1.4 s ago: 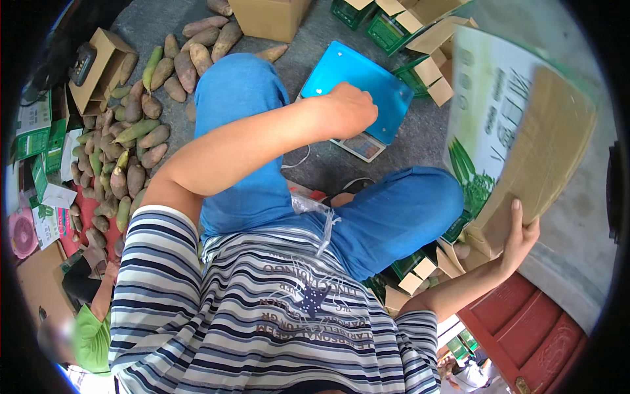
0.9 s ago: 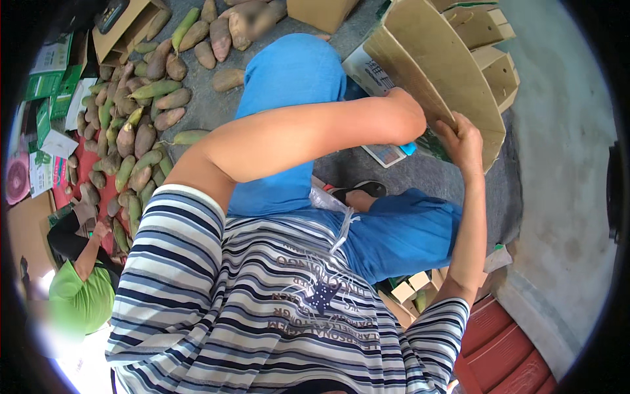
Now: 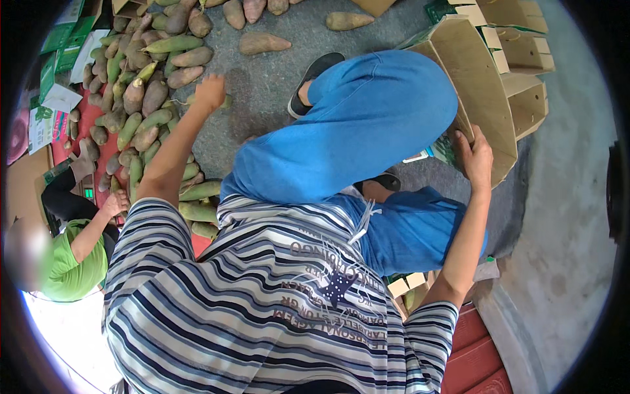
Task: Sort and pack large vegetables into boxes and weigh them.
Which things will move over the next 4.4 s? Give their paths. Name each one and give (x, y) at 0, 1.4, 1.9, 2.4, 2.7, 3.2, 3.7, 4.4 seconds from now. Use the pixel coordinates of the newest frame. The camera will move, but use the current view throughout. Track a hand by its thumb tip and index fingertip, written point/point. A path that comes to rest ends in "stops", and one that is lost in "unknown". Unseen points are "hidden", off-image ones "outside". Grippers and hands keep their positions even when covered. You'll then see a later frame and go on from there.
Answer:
green and white printed cardboard box: (468, 98) (478, 119) (470, 100) (465, 82) (475, 82) (482, 83) (478, 83) (474, 79)
green radish: (212, 100) (513, 82) hidden hidden hidden hidden hidden hidden
long green radish: hidden hidden hidden (200, 191) (204, 191) (212, 138) (301, 64) (287, 66)
pinkish purple radish: hidden hidden hidden (240, 154) (240, 154) (240, 154) (253, 143) (262, 57)
left hand: (220, 91)/(219, 83) (497, 82)/(492, 58) (296, 88)/(298, 77) (210, 192)/(210, 181) (215, 192)/(217, 181) (224, 142)/(230, 130) (255, 150)/(251, 140) (216, 137)/(206, 123)
right hand: (458, 133)/(465, 128) (455, 132)/(461, 128) (455, 128)/(461, 125) (466, 131)/(471, 124) (474, 141)/(479, 127) (479, 144)/(481, 133) (476, 143)/(480, 133) (475, 141)/(477, 130)

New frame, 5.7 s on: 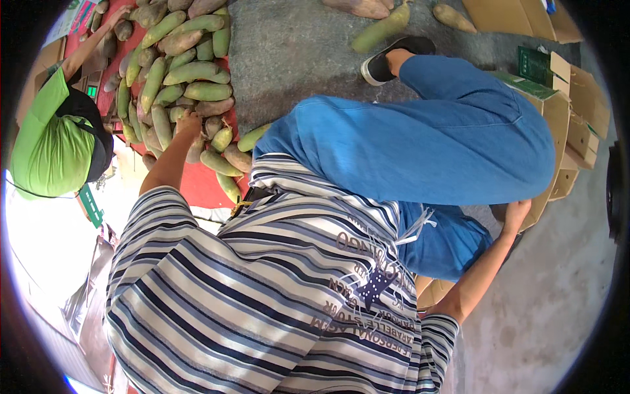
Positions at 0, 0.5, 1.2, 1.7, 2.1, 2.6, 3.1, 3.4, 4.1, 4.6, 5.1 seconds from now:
green and white printed cardboard box: (543, 133) (551, 140) (548, 155) (542, 152) (551, 147) (552, 141) (546, 145) (546, 152) (548, 150) (546, 149) (553, 143)
green radish with a long root: (192, 72) (197, 71) (449, 9) (464, 6) stops
plump brownish radish: hidden hidden (203, 121) (212, 123) (357, 10) (427, 4) stops
bright green radish with a thin root: (254, 137) (254, 137) (254, 137) (254, 137) (254, 137) (262, 129) (282, 101) (310, 65) (378, 4) (303, 5) (303, 5)
tapered brownish radish: hidden hidden hidden hidden hidden hidden hidden hidden (249, 115) (342, 19) hidden
left hand: (194, 131)/(196, 119) (220, 61)/(218, 61) (207, 129)/(191, 116) (212, 124)/(205, 113) (333, 18)/outside (271, 130)/(267, 120) (288, 124)/(283, 115) (310, 66)/(300, 48) (255, 126)/(244, 108) (353, 24)/outside (235, 116)/(230, 110)

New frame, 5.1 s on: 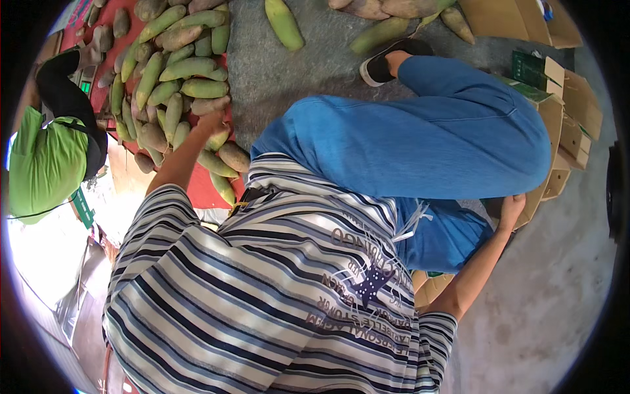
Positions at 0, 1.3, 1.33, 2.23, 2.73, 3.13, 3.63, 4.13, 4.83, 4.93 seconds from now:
green and white printed cardboard box: (543, 133) (539, 136) (539, 138) (546, 137) (546, 140) (541, 132) (541, 137) (536, 137) (531, 147) (530, 148)
thick green radish: (217, 135) outside outside outside outside outside outside outside hidden hidden
oval brown radish: (234, 157) (241, 154) (241, 154) (320, 19) (299, 52) stops
green radish: hidden hidden hidden (227, 157) (240, 155) (283, 73) (391, 9) (378, 19) stops
brown and green radish: hidden hidden hidden hidden hidden hidden (198, 39) (216, 36) (395, 38) (395, 38)
left hand: (228, 122)/(224, 116) (246, 145)/(232, 142) (245, 138)/(229, 140) (224, 132)/(215, 124) (245, 147)/(232, 136) (284, 73)/(280, 57) (195, 36)/(194, 29) (225, 31)/(222, 22) (207, 29)/(211, 21) (207, 31)/(211, 23)

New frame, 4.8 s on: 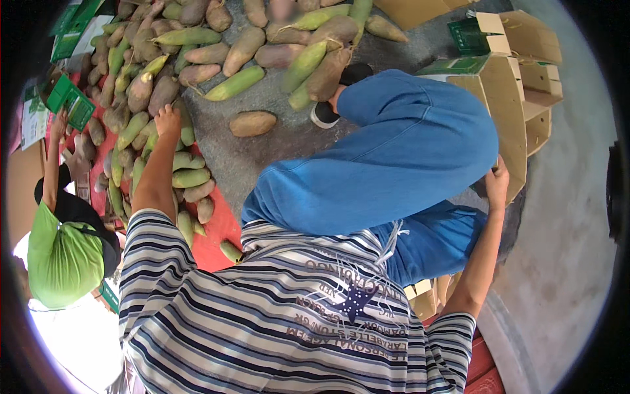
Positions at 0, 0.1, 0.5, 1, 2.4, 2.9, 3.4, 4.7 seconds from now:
green and white printed cardboard box: (497, 113) (497, 116) (502, 119) (508, 127) (494, 90) (499, 108) (504, 102) (500, 102)
dull green radish: (179, 116) (178, 114) (201, 75) (542, 73) hidden hidden hidden hidden
long green radish: hidden hidden hidden (168, 177) (222, 80) hidden hidden hidden
green radish: hidden hidden hidden hidden (182, 172) (186, 158) (209, 128) (264, 43)
left hand: (173, 120)/(174, 111) (174, 122)/(174, 113) (213, 88)/(201, 70) (549, 94)/(536, 50) (204, 91)/(192, 70) (203, 158)/(202, 152) (210, 128)/(205, 105) (187, 133)/(177, 147)
right hand: (483, 157)/(488, 155) (485, 158)/(489, 157) (484, 155)/(488, 155) (483, 156)/(489, 151) (487, 152)/(488, 147) (492, 165)/(491, 160) stops

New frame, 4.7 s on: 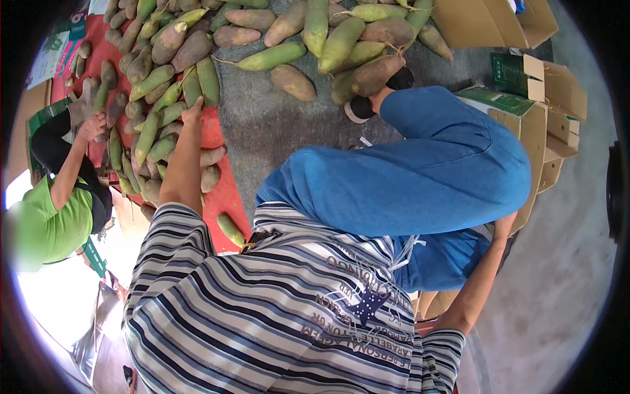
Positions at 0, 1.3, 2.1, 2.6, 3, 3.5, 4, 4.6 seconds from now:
green and white printed cardboard box: (520, 138) (516, 149) (515, 150) (515, 150) (516, 153) (512, 151) (515, 151) (503, 150)
yellowish green radish: (192, 89) (355, 59) stops
large purple radish: (169, 41) (155, 56) outside outside stops
long purple radish: (192, 50) (192, 50) (192, 50) (185, 53) (184, 67) (308, 5) (356, 10) (356, 10)
large green radish: (208, 81) (208, 81) (208, 81) (208, 81) (208, 81) (208, 81) (220, 72) (455, 37)
left hand: (202, 98)/(189, 110) (161, 52)/(161, 43) outside (188, 66)/(176, 41) (193, 77)/(172, 62) (241, 5)/(229, 6) (233, 74)/(228, 81) (414, 40)/(402, 8)
right hand: (499, 198)/(502, 191) (496, 196)/(503, 186) (494, 188)/(499, 187) (496, 193)/(501, 188) (496, 192)/(498, 193) (495, 192)/(499, 191) (496, 191)/(499, 191) (481, 174)/(486, 178)

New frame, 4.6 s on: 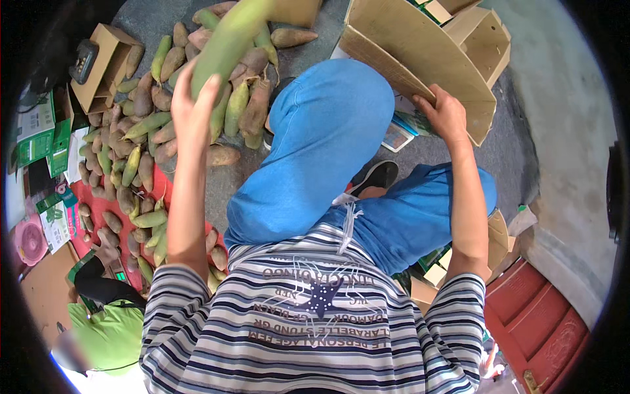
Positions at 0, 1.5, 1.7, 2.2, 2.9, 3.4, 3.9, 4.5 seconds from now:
green and white printed cardboard box: (418, 59) (422, 62) (420, 62) (417, 64) (421, 73) (426, 75) (424, 78) (421, 68)
brown and green radish: (256, 108) (427, 50) (414, 75) hidden hidden hidden hidden hidden
plump green radish: (218, 113) (218, 113) (218, 113) (218, 113) (227, 132) (302, 96) (410, 65) (410, 65)
left hand: (216, 76)/(203, 59) (393, 30)/outside (250, 76)/(248, 72) (217, 117)/(201, 126) (228, 132)/(229, 133) (420, 12)/outside (255, 114)/(245, 106) (233, 116)/(235, 119)

